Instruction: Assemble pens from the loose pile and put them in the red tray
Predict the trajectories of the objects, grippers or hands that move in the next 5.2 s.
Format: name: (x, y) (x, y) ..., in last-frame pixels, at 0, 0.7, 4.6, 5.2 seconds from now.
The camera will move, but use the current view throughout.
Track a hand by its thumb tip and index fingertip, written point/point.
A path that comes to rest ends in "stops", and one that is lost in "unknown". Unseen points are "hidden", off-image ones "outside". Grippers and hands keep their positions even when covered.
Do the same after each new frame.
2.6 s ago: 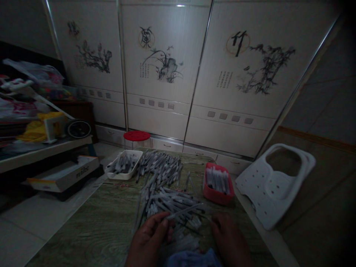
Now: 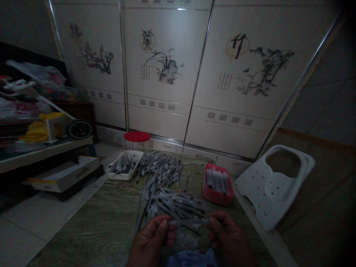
translucent grey pen: (189, 222) (193, 223) (216, 177) hidden
left hand: (169, 221)/(171, 220) (174, 223)/(176, 225) (139, 209)/(145, 210) (129, 208)/(136, 210)
right hand: (209, 217)/(209, 222) (214, 214)/(212, 219) (219, 180)/(220, 181) (197, 224)/(196, 228)

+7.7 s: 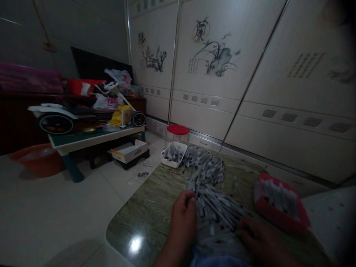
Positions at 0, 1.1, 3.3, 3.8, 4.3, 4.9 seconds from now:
translucent grey pen: hidden hidden hidden outside (255, 232) (235, 217)
right hand: (240, 232)/(240, 235) (252, 228)/(244, 226) (327, 243)/(308, 237) (304, 250)/(286, 239) (296, 242)/(285, 238) (275, 246)/(260, 235)

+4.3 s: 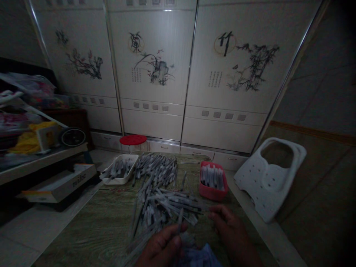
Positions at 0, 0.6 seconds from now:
translucent grey pen: (180, 222) (168, 215)
left hand: (180, 238)/(187, 229) (168, 224)/(172, 216)
right hand: (212, 212)/(209, 212) (205, 223)/(197, 219)

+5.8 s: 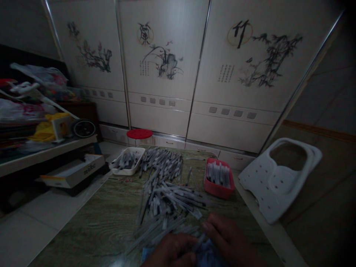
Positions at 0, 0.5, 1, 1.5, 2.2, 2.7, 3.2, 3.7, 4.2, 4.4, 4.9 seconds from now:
translucent grey pen: (198, 244) (195, 227) (182, 217) (181, 220) (181, 221) (183, 221) (194, 209) (223, 210) (233, 211) (240, 211) (243, 213)
left hand: (199, 260)/(206, 261) (178, 228)/(188, 215) (173, 211)/(178, 213) (172, 212)/(177, 215) (172, 212)/(177, 215) (173, 212)/(178, 216) (175, 211)/(178, 208) (178, 213)/(177, 207) (201, 210)/(204, 204) (203, 206)/(206, 204) (205, 215)/(205, 212)
right hand: (204, 224)/(210, 239) (210, 213)/(211, 224) (189, 222)/(190, 217) (189, 223)/(189, 235) (189, 221)/(191, 237) (190, 220)/(190, 240) (207, 206)/(207, 217) (242, 204)/(240, 212) (252, 207)/(250, 213) (259, 207)/(257, 213) (265, 208)/(262, 216)

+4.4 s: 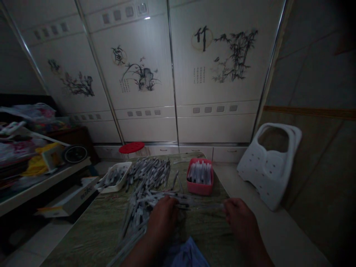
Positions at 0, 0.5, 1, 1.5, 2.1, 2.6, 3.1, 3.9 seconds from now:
translucent grey pen: (209, 207) (211, 208) (209, 208) (212, 207) (204, 215) (192, 217) (168, 223) (168, 220)
left hand: (175, 209)/(180, 206) (178, 217)/(180, 215) (186, 217)/(185, 218) (192, 221)/(193, 214) (188, 225)/(189, 224) (174, 216)/(178, 215) (155, 211)/(162, 210) (156, 210)/(163, 208)
right hand: (224, 199)/(225, 205) (228, 200)/(228, 207) (227, 198)/(226, 206) (230, 197)/(229, 206) (221, 199)/(222, 209) (207, 209)/(208, 216) (174, 234)/(171, 231) (174, 232)/(170, 235)

